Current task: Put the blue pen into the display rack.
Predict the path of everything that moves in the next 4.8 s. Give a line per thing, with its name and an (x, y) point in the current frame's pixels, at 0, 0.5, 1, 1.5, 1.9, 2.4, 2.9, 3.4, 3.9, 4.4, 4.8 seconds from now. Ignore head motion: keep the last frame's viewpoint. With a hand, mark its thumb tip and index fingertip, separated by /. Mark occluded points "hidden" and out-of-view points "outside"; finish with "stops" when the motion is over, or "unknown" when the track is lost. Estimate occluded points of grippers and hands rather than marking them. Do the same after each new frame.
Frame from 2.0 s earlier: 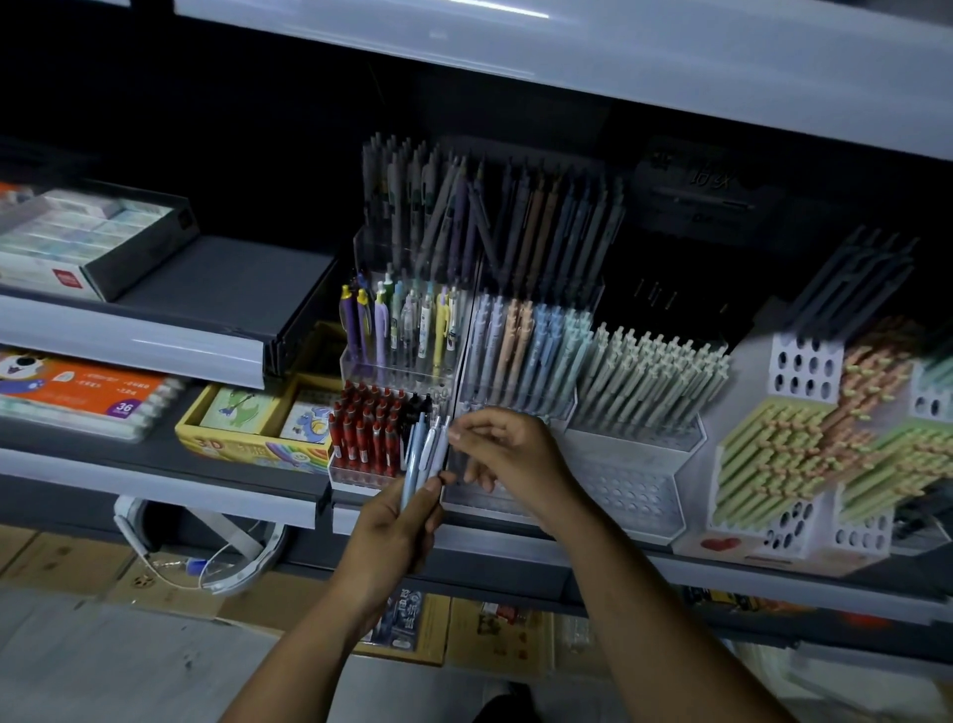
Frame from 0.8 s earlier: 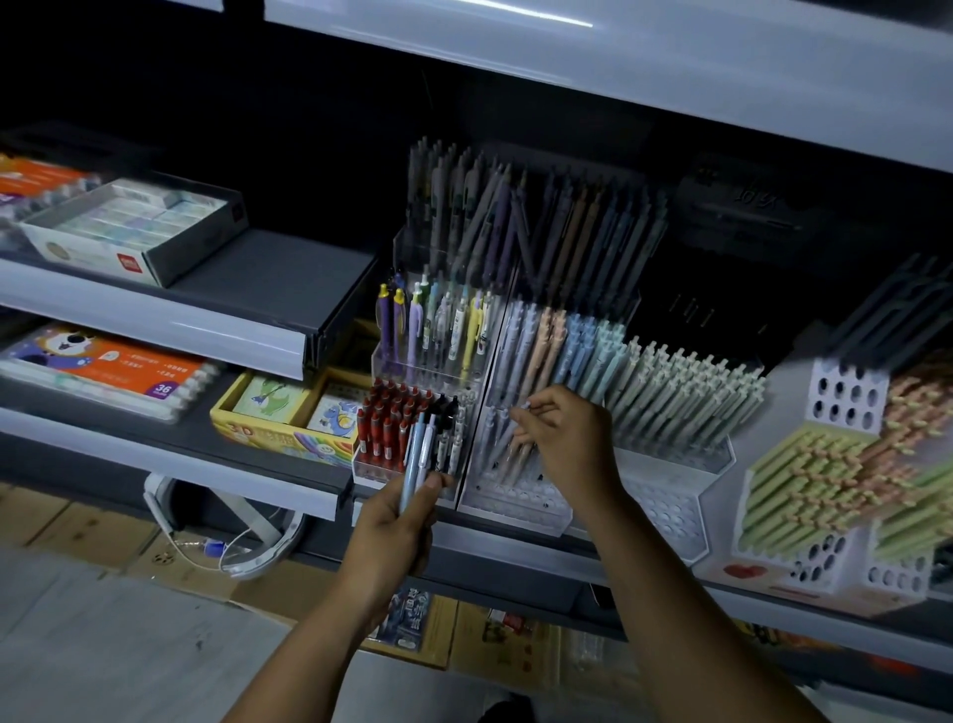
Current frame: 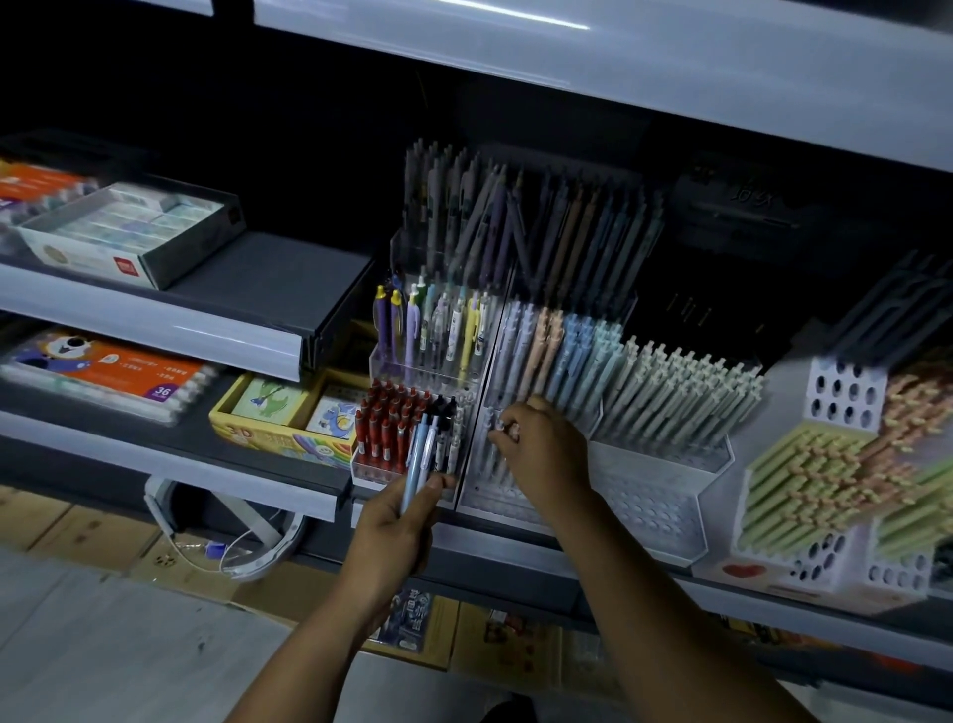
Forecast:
pale lavender pen: (426, 455) (441, 455) (476, 446) (491, 451) hidden hidden hidden hidden hidden hidden hidden
light blue pen: (412, 464) (427, 461) (408, 464) (431, 459) (438, 451) (473, 459) (518, 480) (546, 456) (533, 459) hidden hidden
left hand: (432, 478)/(451, 485) (440, 475)/(464, 490) (423, 475)/(445, 474) (414, 478)/(425, 491) (434, 481)/(443, 486) (465, 489)/(481, 497) (501, 507)/(515, 514) (477, 489)/(480, 494) (481, 479)/(486, 482) (443, 530)/(432, 523) outside
right hand: (494, 427)/(506, 424) (459, 430)/(459, 430) (514, 405)/(512, 408) (508, 427)/(509, 428) (486, 440)/(494, 441) (496, 468)/(490, 478) (541, 455)/(536, 457) (565, 437)/(564, 438) (540, 441)/(553, 458) (484, 491)/(479, 474) outside

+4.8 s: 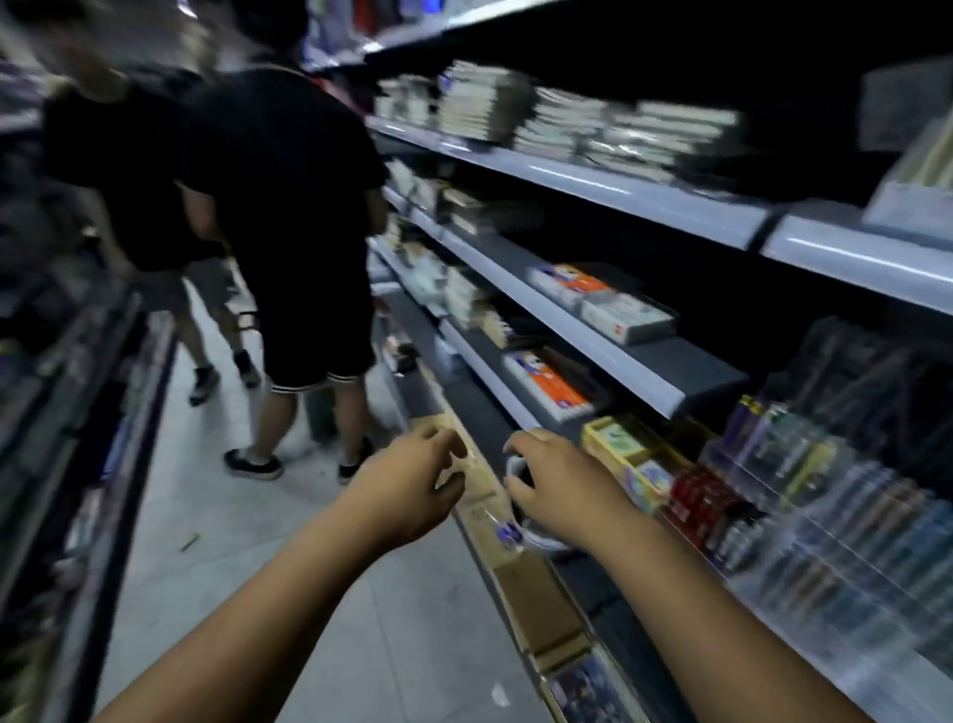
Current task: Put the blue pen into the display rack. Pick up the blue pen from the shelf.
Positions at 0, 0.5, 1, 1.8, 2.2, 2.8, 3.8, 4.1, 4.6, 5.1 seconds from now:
left hand: (465, 469)/(464, 450) (35, 296)/(48, 282) outside (25, 169)/(27, 168) (90, 156)/(92, 155) (160, 142)/(162, 141) (290, 127)/(292, 126) (319, 124)/(323, 123) (350, 138)/(366, 132) (351, 139)/(367, 133)
right hand: (510, 469)/(508, 453) (101, 295)/(113, 273) (22, 227)/(29, 209) (50, 171)/(57, 164) (102, 152)/(108, 146) (177, 141)/(183, 137) (301, 125)/(307, 123) (329, 130)/(336, 127) (367, 137)/(371, 136) (374, 141)/(382, 138)

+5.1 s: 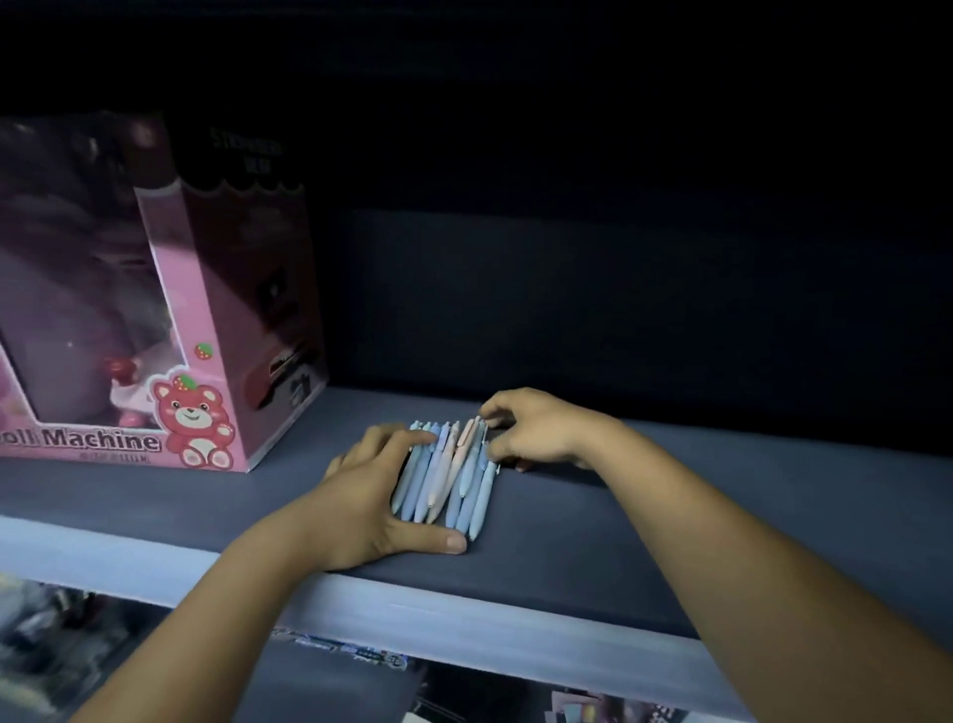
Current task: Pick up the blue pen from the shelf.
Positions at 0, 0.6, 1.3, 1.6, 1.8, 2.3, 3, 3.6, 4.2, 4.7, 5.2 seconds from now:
bunch of pastel pens: (445, 476) (446, 478) (430, 453) (421, 451) (418, 441) (495, 394) (511, 413) (499, 414) (518, 402) (519, 399) (497, 373)
left hand: (463, 547)/(439, 431) (469, 547)/(444, 437) (457, 479)/(423, 421) (436, 480)/(412, 442) (437, 470)/(413, 434) (522, 422)/(516, 377) (540, 459)/(530, 431) (523, 451)/(523, 438) (531, 460)/(534, 421) (543, 462)/(545, 443) (520, 434)/(514, 420)
right hand: (493, 453)/(481, 415) (480, 452)/(466, 418) (491, 418)/(495, 409) (488, 414)/(497, 409) (506, 408)/(499, 415) (458, 365)/(481, 348) (467, 368)/(513, 317) (454, 393)/(494, 332) (493, 358)/(516, 355) (499, 355)/(518, 360) (554, 340)/(564, 301)

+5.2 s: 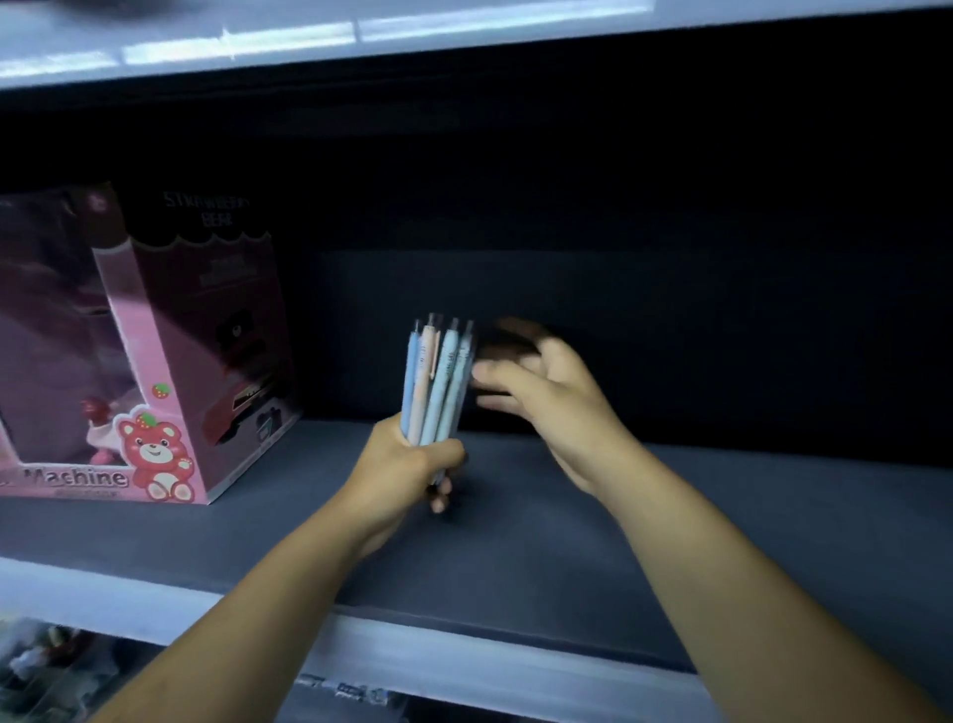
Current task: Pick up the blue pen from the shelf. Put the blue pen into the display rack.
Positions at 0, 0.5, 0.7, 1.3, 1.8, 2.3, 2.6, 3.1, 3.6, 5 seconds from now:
bunch of pastel pens: (433, 400) (586, 391) (752, 512) hidden hidden hidden hidden hidden hidden hidden
left hand: (459, 458)/(450, 444) (627, 491)/(602, 464) (792, 681)/(760, 635) unknown
right hand: (474, 366)/(489, 328) (746, 494)/(757, 449) outside unknown

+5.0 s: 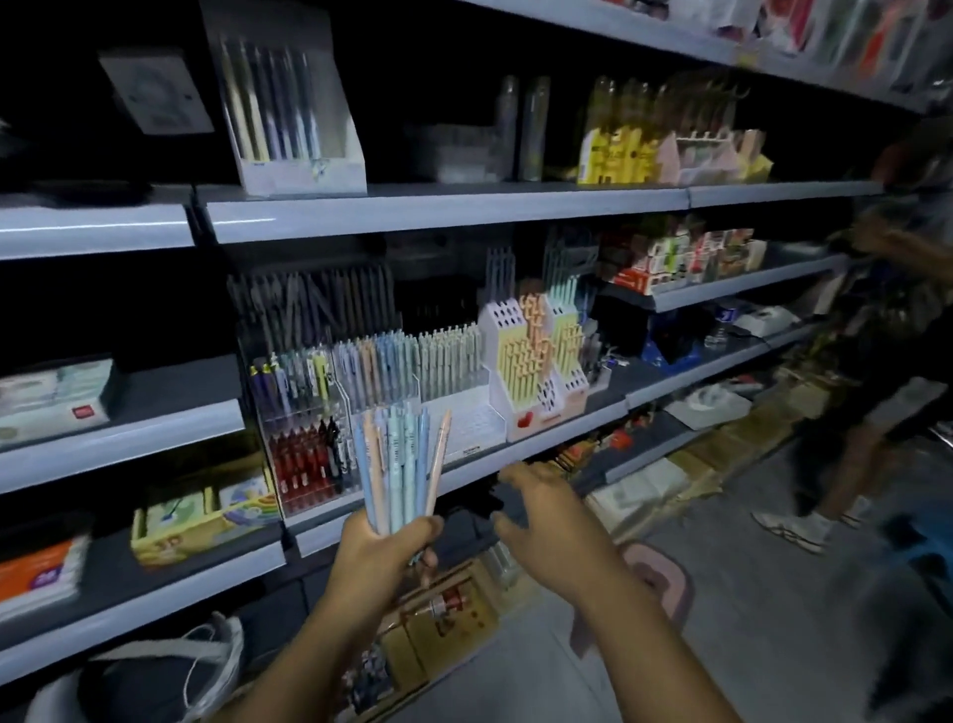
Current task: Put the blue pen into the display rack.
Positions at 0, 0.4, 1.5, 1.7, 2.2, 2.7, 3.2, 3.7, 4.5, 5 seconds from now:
bunch of pastel pens: (399, 483) (440, 423) (355, 416) (344, 424) (327, 435) (331, 440) (338, 436) (355, 436) (354, 439) (342, 439)
pale pink pen: (438, 467) (464, 409) (393, 398) (395, 397) (393, 421) (381, 427) hidden hidden hidden hidden
blue pen: hidden hidden (371, 403) (359, 414) (343, 425) (346, 428) (352, 423) (375, 425) (402, 410) (408, 414)
left hand: (438, 517)/(426, 514) (482, 444)/(468, 450) (389, 431)/(382, 432) (373, 439)/(371, 439) (356, 449)/(351, 453) (362, 456)/(359, 454) (367, 446)/(365, 449) (383, 451)/(376, 457) (384, 456)/(381, 452) (372, 451)/(372, 455)
right hand: (495, 509)/(498, 480) (486, 436)/(480, 416) (399, 384)/(398, 392) (411, 379)/(405, 382) (399, 412)/(402, 419) (381, 434)/(386, 440) (370, 406)/(377, 421) (375, 415)/(375, 422) (413, 389)/(409, 391) (419, 404)/(413, 400)

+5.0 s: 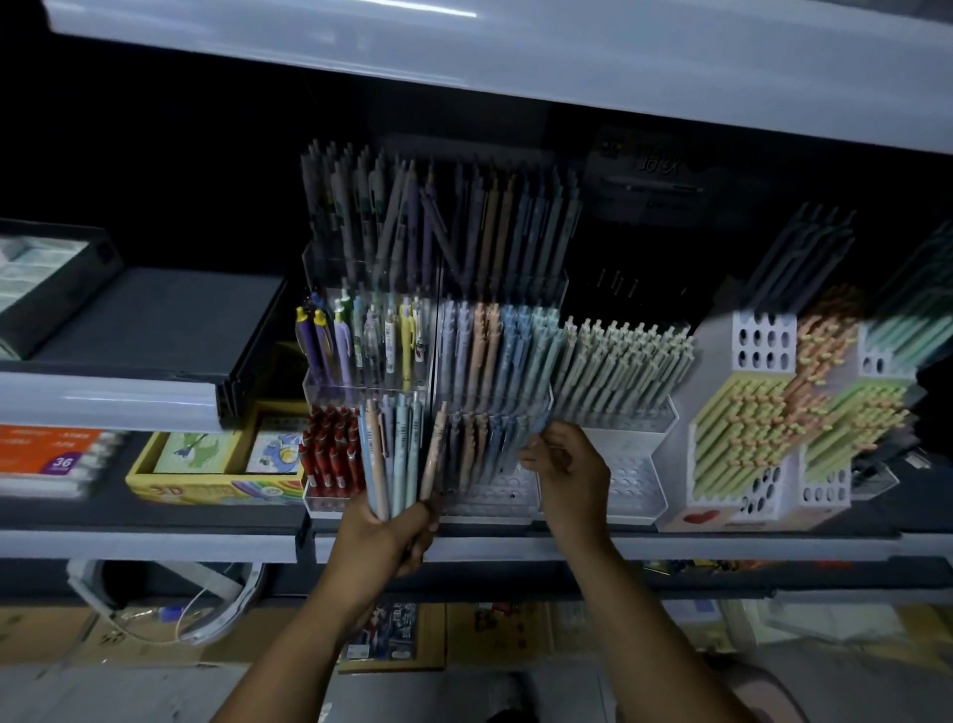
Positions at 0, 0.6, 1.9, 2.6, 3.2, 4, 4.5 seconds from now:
bunch of pastel pens: (395, 467) (392, 464) (381, 478) (375, 481) (397, 475) (417, 473) (406, 466)
pale pink pen: (433, 456) (439, 452) (500, 463) (479, 459) hidden hidden hidden
pale teal pen: hidden hidden hidden (402, 467) (429, 465) (530, 447) (528, 450)
left hand: (431, 505)/(428, 515) (432, 501)/(435, 521) (425, 527)/(421, 513) (423, 510)/(403, 515) (445, 506)/(420, 524) (462, 506)/(444, 512) (436, 484)/(421, 523)
right hand: (538, 441)/(531, 436) (513, 455)/(514, 470) (522, 450)/(520, 461) (478, 457)/(490, 479) (457, 443)/(457, 455) (577, 424)/(576, 429) (535, 435)/(539, 451)

